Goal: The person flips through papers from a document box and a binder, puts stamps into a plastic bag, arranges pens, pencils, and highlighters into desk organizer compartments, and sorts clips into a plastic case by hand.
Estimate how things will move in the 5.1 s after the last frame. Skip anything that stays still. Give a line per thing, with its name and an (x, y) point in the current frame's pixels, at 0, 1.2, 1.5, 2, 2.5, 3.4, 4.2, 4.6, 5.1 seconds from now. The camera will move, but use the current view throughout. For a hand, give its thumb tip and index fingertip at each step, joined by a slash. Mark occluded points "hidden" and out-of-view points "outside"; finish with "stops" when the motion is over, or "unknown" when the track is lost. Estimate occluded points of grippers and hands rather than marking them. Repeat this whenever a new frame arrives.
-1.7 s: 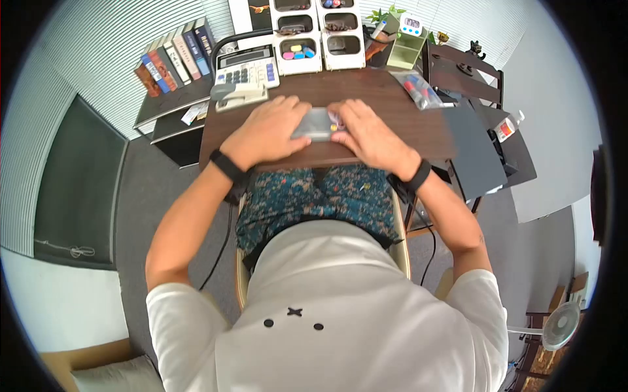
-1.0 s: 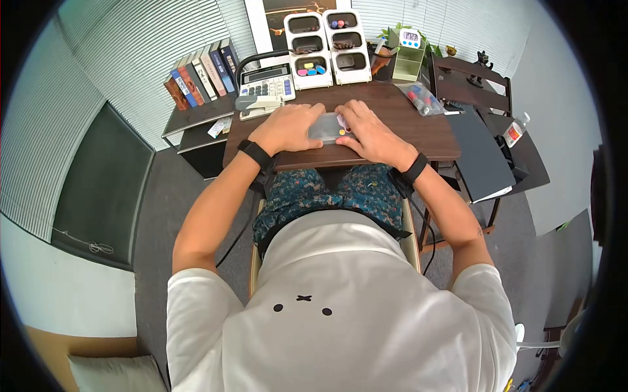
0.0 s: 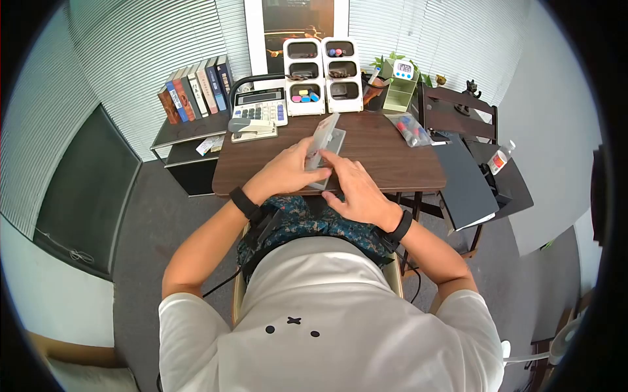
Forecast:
translucent plastic case with stickers: (324, 150) (310, 144) (308, 144) (306, 142) (303, 142) (310, 141) (319, 124) (335, 120) (340, 120)
bunch of small metal clips: hidden (309, 162) (303, 165) (301, 163) (301, 164) (306, 159) (309, 146) (315, 131) (321, 142)
left hand: (327, 166)/(313, 137) (290, 146)/(292, 148) (288, 146)/(292, 149) (287, 148)/(291, 146) (286, 148)/(291, 147) (289, 149)/(292, 147) (290, 126)/(291, 123) (302, 117)/(299, 112) (301, 126)/(306, 116)
right hand: (330, 194)/(325, 153) (327, 147)/(325, 144) (305, 162)/(321, 150) (311, 148)/(320, 145) (310, 152)/(317, 145) (356, 125)/(355, 127) (341, 125)/(344, 127) (353, 126)/(355, 124) (353, 117)/(353, 119)

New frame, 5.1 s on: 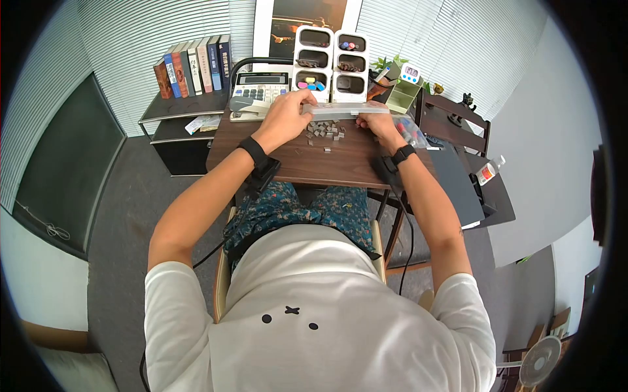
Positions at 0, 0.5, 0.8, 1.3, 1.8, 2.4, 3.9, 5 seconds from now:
translucent plastic case with stickers: (344, 112) (344, 109) (345, 109) (338, 93) (257, 75) (266, 136) (284, 137) (302, 135)
bunch of small metal clips: (326, 131) (326, 131) (326, 131) (326, 131) (324, 135) (346, 134) hidden (382, 132)
left hand: (307, 112)/(312, 104) (307, 110)/(309, 104) (309, 114)/(307, 109) (303, 86)/(302, 78) (231, 63)/(234, 66) (238, 121)/(246, 126) (273, 161)/(253, 125) (291, 159)/(278, 128)
right hand: (356, 111)/(355, 113) (361, 109)/(357, 108) (359, 110)/(358, 112) (360, 98)/(359, 101) (295, 156)/(297, 125) (329, 135)/(324, 118) (349, 144)/(347, 125) (371, 153)/(370, 132)

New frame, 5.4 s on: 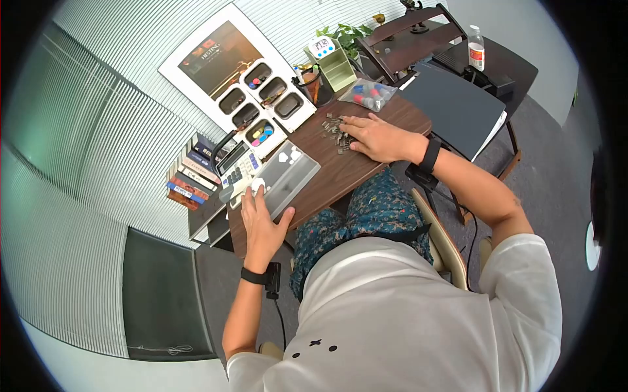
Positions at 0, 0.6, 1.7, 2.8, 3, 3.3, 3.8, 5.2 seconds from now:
bunch of small metal clips: (338, 131) (338, 132) (321, 149) stops
left hand: (289, 207)/(262, 187) (323, 130)/(327, 111) (300, 131)/(298, 132) (319, 143)/(317, 138) (321, 144)/(318, 138) (315, 141)/(307, 138) (309, 147)/(308, 141) (317, 128)/(314, 124)
right hand: (353, 146)/(343, 126) (351, 143)/(343, 123) (350, 143)/(341, 130) (342, 149)/(334, 138) (341, 149)/(333, 138) (341, 148)/(333, 138) (342, 147)/(333, 137) (343, 147)/(338, 135)

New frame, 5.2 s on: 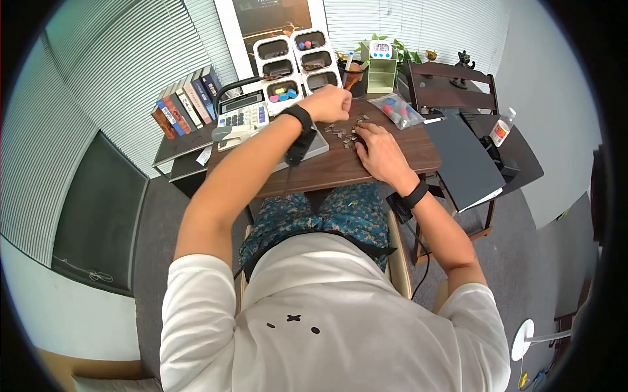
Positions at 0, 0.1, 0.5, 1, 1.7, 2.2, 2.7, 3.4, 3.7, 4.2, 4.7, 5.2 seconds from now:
left hand: (343, 115)/(341, 110) (327, 114)/(325, 111) (327, 127)/(328, 121) (323, 117)/(323, 114) (325, 131)/(326, 127) (315, 123)/(314, 120) (335, 126)/(333, 122) (336, 136)/(335, 130) (340, 136)/(340, 129) (340, 131)/(340, 127) (335, 124)/(335, 119) (334, 128)/(339, 120)

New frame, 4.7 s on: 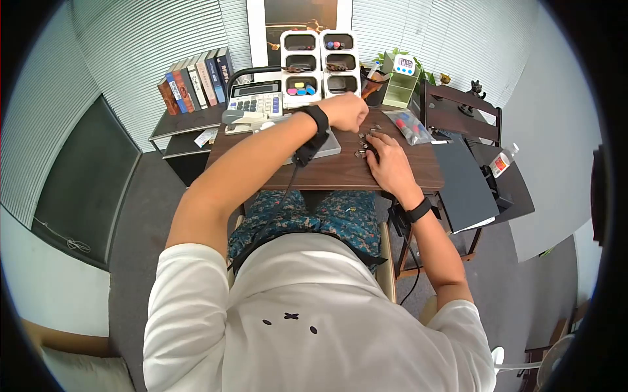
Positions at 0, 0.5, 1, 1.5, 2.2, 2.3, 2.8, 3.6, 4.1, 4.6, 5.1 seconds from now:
left hand: (351, 128)/(352, 123) (349, 132)/(354, 125) (355, 133)/(354, 127) (359, 135)/(356, 133) (360, 136)/(360, 132) (361, 134)/(361, 132) (345, 126)/(346, 126) (364, 138)/(362, 136) (369, 144)/(367, 139) (333, 129)/(328, 125) (365, 153)/(366, 145)
right hand: (370, 152)/(369, 137) (372, 151)/(373, 137) (373, 151)/(374, 140) (374, 151)/(375, 138) (379, 151)/(379, 139) stops

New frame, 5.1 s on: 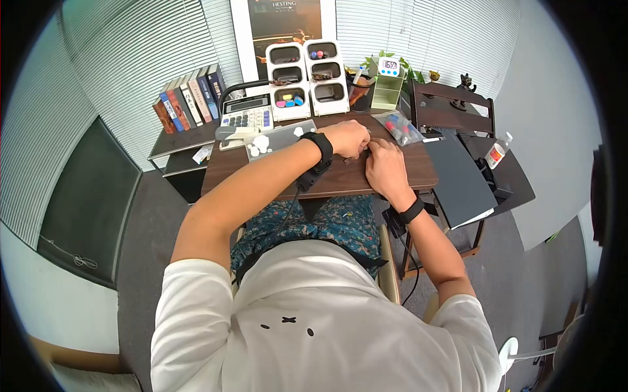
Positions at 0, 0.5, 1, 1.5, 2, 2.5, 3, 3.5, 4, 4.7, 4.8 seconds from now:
left hand: (356, 158)/(356, 150) (347, 154)/(350, 151) (344, 147)/(346, 144) (346, 172)/(347, 157) (337, 160)/(339, 154) (322, 142)/(322, 136) (337, 150)/(337, 142) (325, 141)/(321, 134) (353, 141)/(350, 137) (353, 140)/(355, 132) (360, 141)/(363, 133)

